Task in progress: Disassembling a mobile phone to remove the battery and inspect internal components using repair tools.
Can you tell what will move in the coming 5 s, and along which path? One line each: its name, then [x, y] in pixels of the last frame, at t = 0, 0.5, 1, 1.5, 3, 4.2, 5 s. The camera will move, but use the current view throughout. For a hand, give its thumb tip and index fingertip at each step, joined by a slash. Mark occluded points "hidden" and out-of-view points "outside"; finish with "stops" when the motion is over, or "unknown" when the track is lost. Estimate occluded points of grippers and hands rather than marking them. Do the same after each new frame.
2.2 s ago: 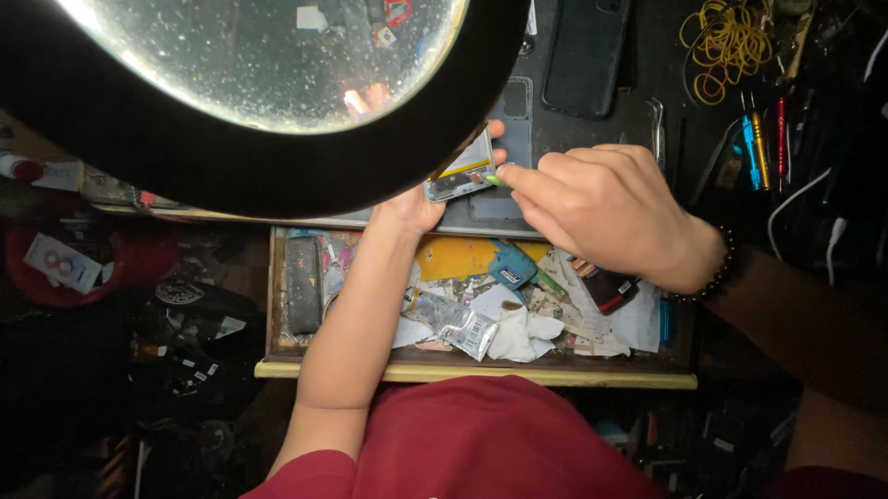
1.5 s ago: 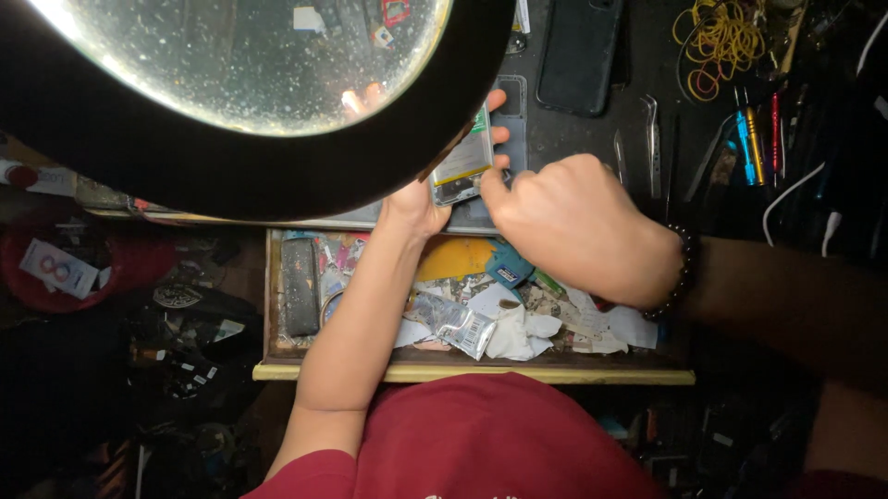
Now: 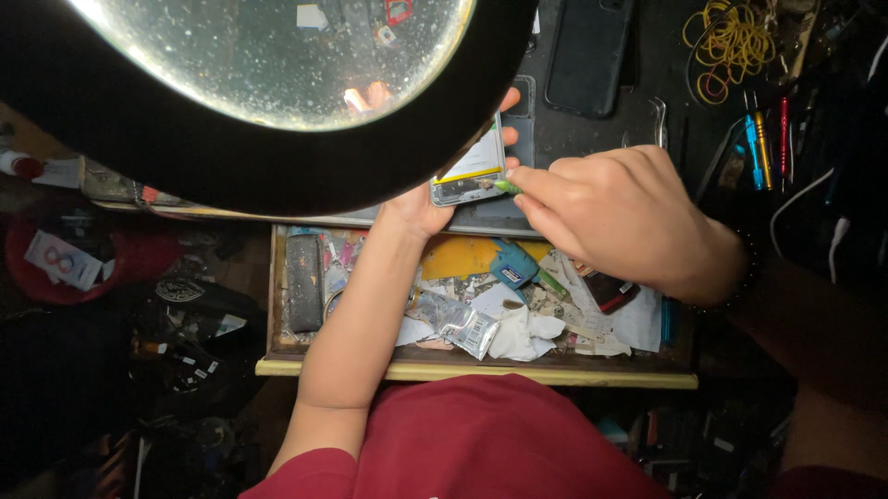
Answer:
opened smartphone with exposed battery: [473, 152] [477, 153] [473, 160] [474, 153] [461, 117] [466, 115] [472, 97]
green precision screwdriver: [511, 189] [506, 189] [525, 174] [546, 180] [681, 38] [682, 61] [682, 61]
left hand: [382, 92]/[493, 83] [449, 110]/[493, 87] [447, 114]/[487, 109] [385, 92]/[491, 84] [435, 93]/[480, 64] [430, 88]/[484, 70] [414, 81]/[492, 69]
right hand: [524, 197]/[514, 170] [564, 213]/[532, 180] [530, 187]/[542, 163] [551, 187]/[570, 183] [675, 49]/[674, 54] [623, 244]/[623, 222] [732, 202]/[730, 214]

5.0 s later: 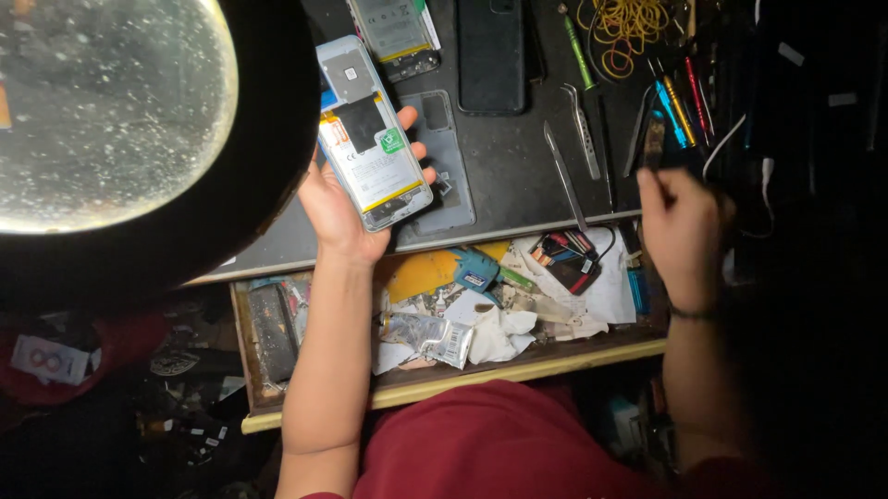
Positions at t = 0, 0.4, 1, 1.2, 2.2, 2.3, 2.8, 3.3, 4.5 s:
opened smartphone with exposed battery: [368, 132] [361, 138] [377, 150] [379, 155] [389, 161] [389, 162] [391, 163] [393, 167] [395, 189]
curved metal tweezers: [638, 130] [635, 124] [679, 122] [680, 120] [545, 446] [559, 425] [488, 212] [472, 212] [492, 189]
left hand: [306, 129]/[380, 102] [313, 133]/[374, 103] [340, 141]/[386, 107] [345, 144]/[384, 107] [373, 150]/[393, 109] [374, 149]/[394, 108] [374, 151]/[400, 113] [378, 153]/[408, 119] [378, 145]/[406, 135]
right hand: [645, 172]/[648, 183] [626, 155]/[634, 161] [718, 183]/[702, 192] [707, 176]/[672, 198] [561, 480]/[544, 479] [577, 469]/[554, 471] [468, 219]/[471, 206] [454, 210]/[453, 207] [475, 191]/[473, 183]

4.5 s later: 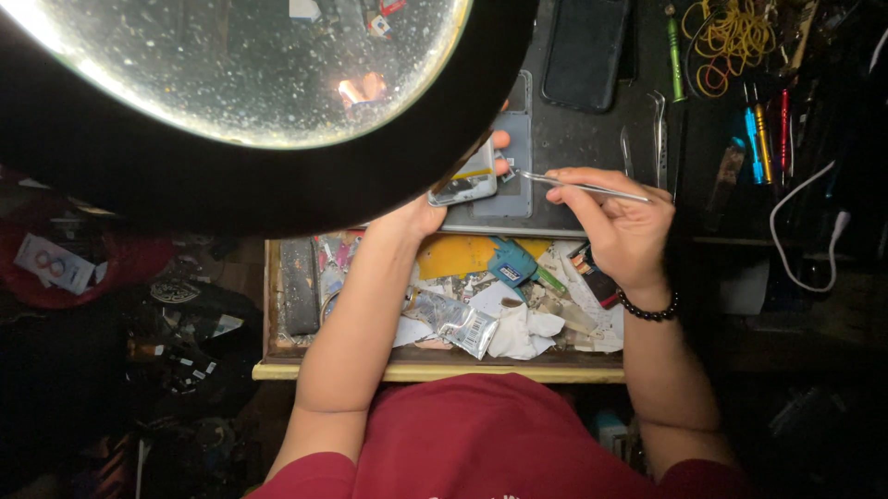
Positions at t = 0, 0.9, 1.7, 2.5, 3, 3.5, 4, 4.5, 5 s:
curved metal tweezers: [583, 187] [569, 201] [554, 209] [563, 203] [570, 200] [562, 187] [556, 204] [544, 208] [549, 193]
left hand: [464, 116]/[494, 110] [464, 129]/[486, 114] [485, 122]/[501, 104] [488, 130]/[502, 106] [469, 111]/[504, 101] [457, 121]/[478, 113] [458, 117]/[484, 111] [487, 127]/[499, 109] [487, 126]/[510, 102]
right hand: [559, 186]/[560, 177] [541, 197]/[547, 191] [529, 205]/[529, 204] [542, 202]/[538, 195] [545, 199]/[543, 195] [542, 186]/[538, 179] [532, 203]/[533, 193] [520, 204]/[517, 200] [534, 197]/[526, 194]

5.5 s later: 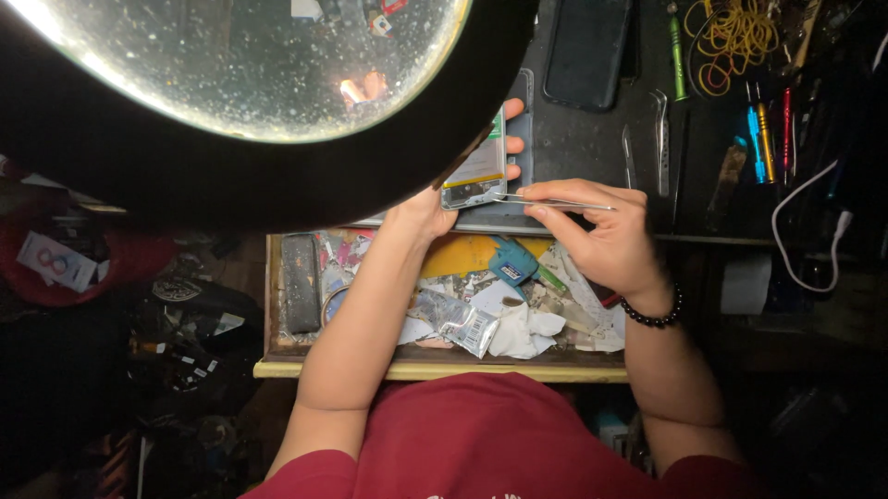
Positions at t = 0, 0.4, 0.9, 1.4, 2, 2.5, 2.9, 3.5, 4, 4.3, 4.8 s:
opened smartphone with exposed battery: [481, 150] [491, 136] [485, 139] [488, 143] [488, 148] [488, 147] [490, 150] [488, 154] [485, 159] [472, 169] [471, 175]
curved metal tweezers: [555, 202] [549, 199] [569, 176] [530, 217] [517, 221] [511, 229] [510, 229] [519, 227] [549, 221] [577, 191] [565, 186]
left hand: [484, 120]/[512, 105] [472, 115]/[523, 109] [474, 123]/[513, 113] [476, 121]/[512, 102] [479, 120]/[509, 99] [479, 115]/[510, 95] [475, 111]/[510, 94] [473, 113]/[509, 92] [476, 113]/[504, 97] [457, 118]/[472, 104] [473, 115]/[501, 100]
right hand: [534, 203]/[524, 197] [533, 203]/[522, 197] [547, 190]/[535, 180] [503, 218]/[499, 207] [497, 215]/[487, 213] [496, 225]/[486, 223] [498, 221]/[485, 218] [497, 222]/[487, 217] [519, 218]/[515, 211] [557, 189]/[551, 182] [546, 185]/[542, 176]

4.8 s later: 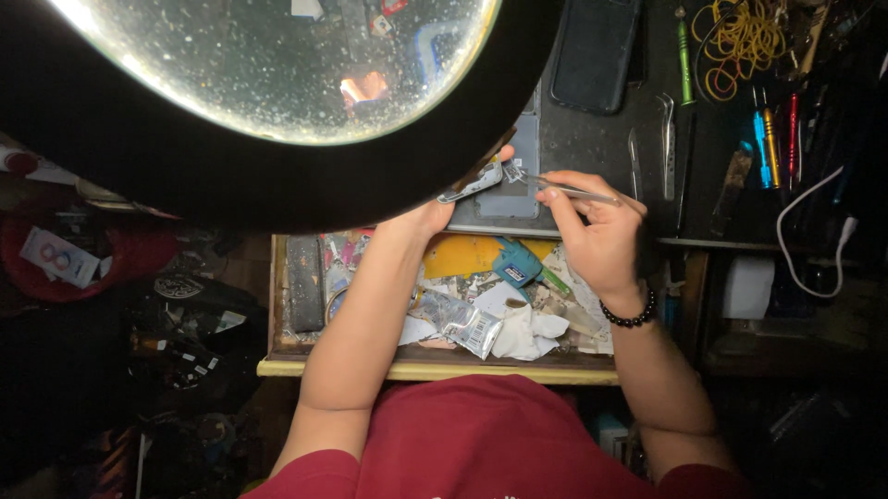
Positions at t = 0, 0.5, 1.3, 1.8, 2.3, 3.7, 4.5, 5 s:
opened smartphone with exposed battery: [479, 177] [487, 161] [464, 224] [460, 227] [460, 222] [464, 210] [470, 200] [463, 218]
green precision screwdriver: [684, 60] [684, 60] [684, 60] [684, 60] [684, 60] [684, 60] [687, 49] [696, 44]
curved metal tweezers: [572, 190] [629, 145] [588, 148] [590, 141] [594, 143] [584, 145] [590, 162] [590, 162]
left hand: [481, 118]/[509, 104] [475, 146]/[517, 137] [448, 182]/[503, 173] [453, 199]/[498, 184] [450, 168]/[505, 167] [455, 160]/[501, 155] [448, 160]/[503, 157] [456, 169]/[505, 152]
right hand: [553, 189]/[549, 180] [596, 143]/[598, 128] [559, 134]/[555, 128] [556, 133]/[555, 128] [564, 139]/[561, 139] [583, 159]/[589, 150] [691, 63]/[697, 47] [712, 71]/[712, 64]

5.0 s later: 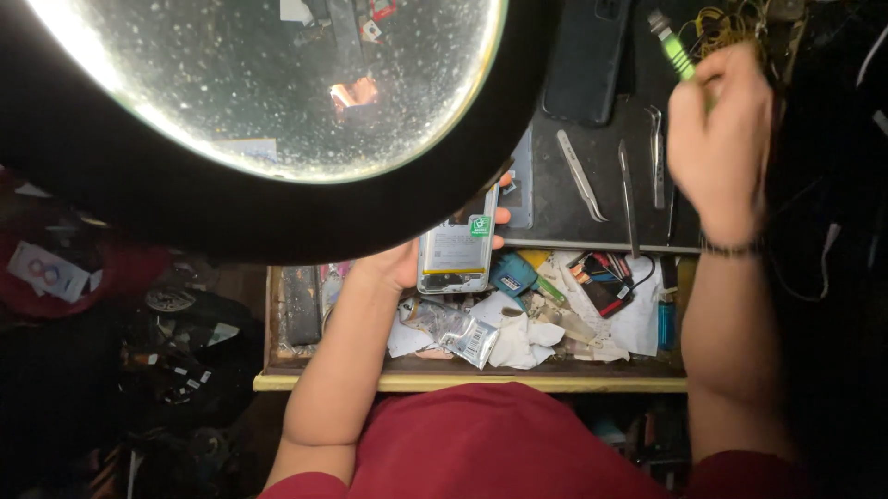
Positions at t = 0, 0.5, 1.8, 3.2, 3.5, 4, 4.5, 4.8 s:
opened smartphone with exposed battery: [459, 233] [455, 237] [446, 242] [439, 245] [443, 245] [462, 235] [461, 235] [447, 240]
green precision screwdriver: [683, 62] [556, 170] [543, 154] [560, 162] [547, 166] [517, 177] [530, 182] [560, 185]
left hand: [452, 185]/[500, 167] [436, 190]/[489, 192] [445, 191]/[478, 190] [445, 196]/[463, 183] [441, 194]/[471, 189] [447, 188]/[506, 188] [443, 190]/[499, 177] [441, 189]/[483, 191]
right hand: [698, 88]/[698, 81] [559, 162]/[542, 149] [532, 163]/[549, 133] [503, 183]/[538, 195] [528, 171]/[541, 173] [526, 180]/[520, 163] [536, 177]/[524, 167] [567, 192]/[562, 170]

